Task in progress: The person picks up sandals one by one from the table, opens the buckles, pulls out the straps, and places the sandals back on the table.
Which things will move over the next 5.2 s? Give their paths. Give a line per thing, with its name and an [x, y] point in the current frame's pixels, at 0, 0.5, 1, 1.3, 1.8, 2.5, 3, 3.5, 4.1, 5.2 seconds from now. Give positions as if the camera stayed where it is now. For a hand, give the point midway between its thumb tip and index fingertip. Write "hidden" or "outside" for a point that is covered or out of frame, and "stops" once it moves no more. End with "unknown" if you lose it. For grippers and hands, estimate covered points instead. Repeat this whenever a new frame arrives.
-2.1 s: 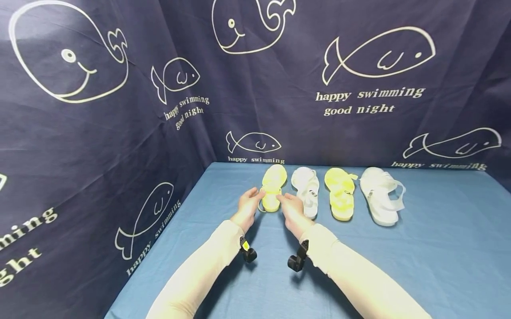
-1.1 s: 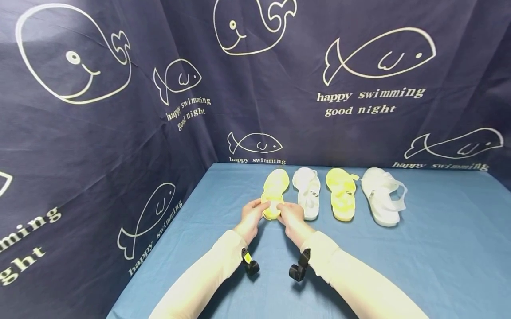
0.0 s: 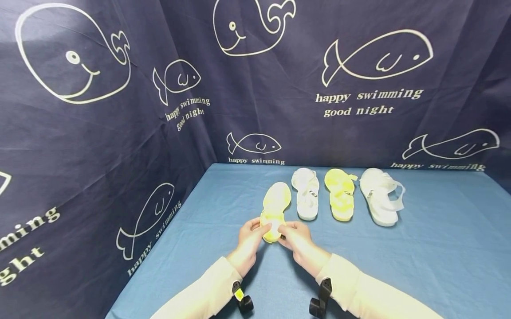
yellow sandal: [275, 211] [274, 217] [274, 219] [274, 219] [274, 224] stops
left hand: [272, 223] [272, 230] [271, 233] [267, 232] [264, 230] [264, 229] [262, 226] [264, 225] [265, 222] [268, 219]
right hand: [284, 230] [286, 237] [287, 235] [285, 223] [270, 214] [270, 219] [269, 223] stops

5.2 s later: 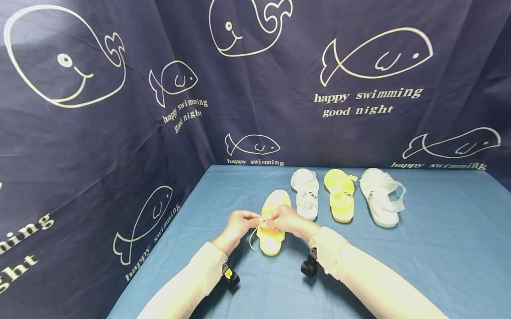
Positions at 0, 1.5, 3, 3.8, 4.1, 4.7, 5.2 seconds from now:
left hand: [267, 221] [266, 219] [265, 219] [268, 214] [266, 217] [264, 212] [252, 201]

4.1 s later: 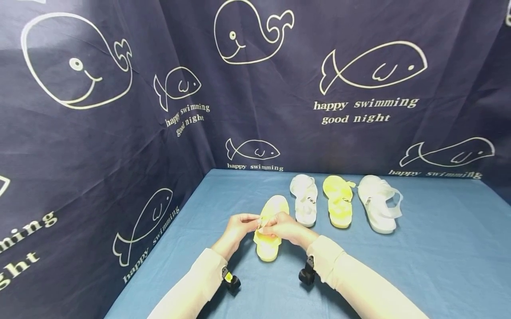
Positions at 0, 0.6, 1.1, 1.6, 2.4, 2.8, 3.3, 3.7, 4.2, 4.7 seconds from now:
left hand: [266, 220] [263, 215] [251, 204] [241, 194] [261, 216] [267, 223] [269, 228] [267, 228] [268, 229] [264, 227]
right hand: [268, 235] [269, 234] [268, 234] [268, 234] [267, 229] [270, 227] [271, 228] [271, 228] [273, 227] [278, 225]

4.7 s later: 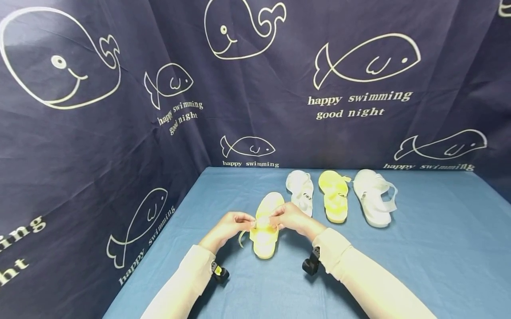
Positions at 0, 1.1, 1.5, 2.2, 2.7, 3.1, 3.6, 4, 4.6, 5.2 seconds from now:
right hand: [274, 222] [280, 220] [279, 218] [265, 221] [270, 221] [274, 221] [277, 218] [282, 213] [283, 200] [276, 199]

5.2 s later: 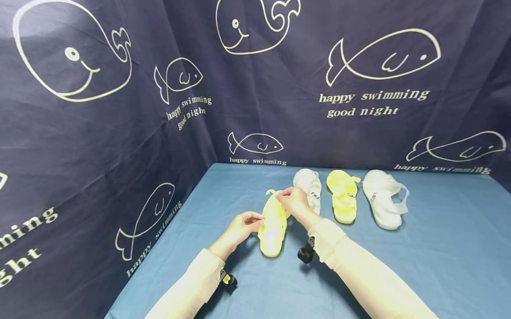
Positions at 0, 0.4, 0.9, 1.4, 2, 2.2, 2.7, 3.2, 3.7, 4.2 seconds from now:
yellow sandal: [274, 223] [274, 224] [273, 223] [273, 224] [275, 224] [274, 223] [275, 223] [274, 221] [275, 217] [275, 211]
left hand: [268, 221] [268, 222] [268, 221] [268, 220] [265, 220] [263, 222] [266, 231] [267, 234] [267, 228] [269, 221]
right hand: [284, 197] [286, 197] [285, 196] [284, 197] [292, 212] [293, 222] [286, 237] [282, 236] [282, 230] [282, 223]

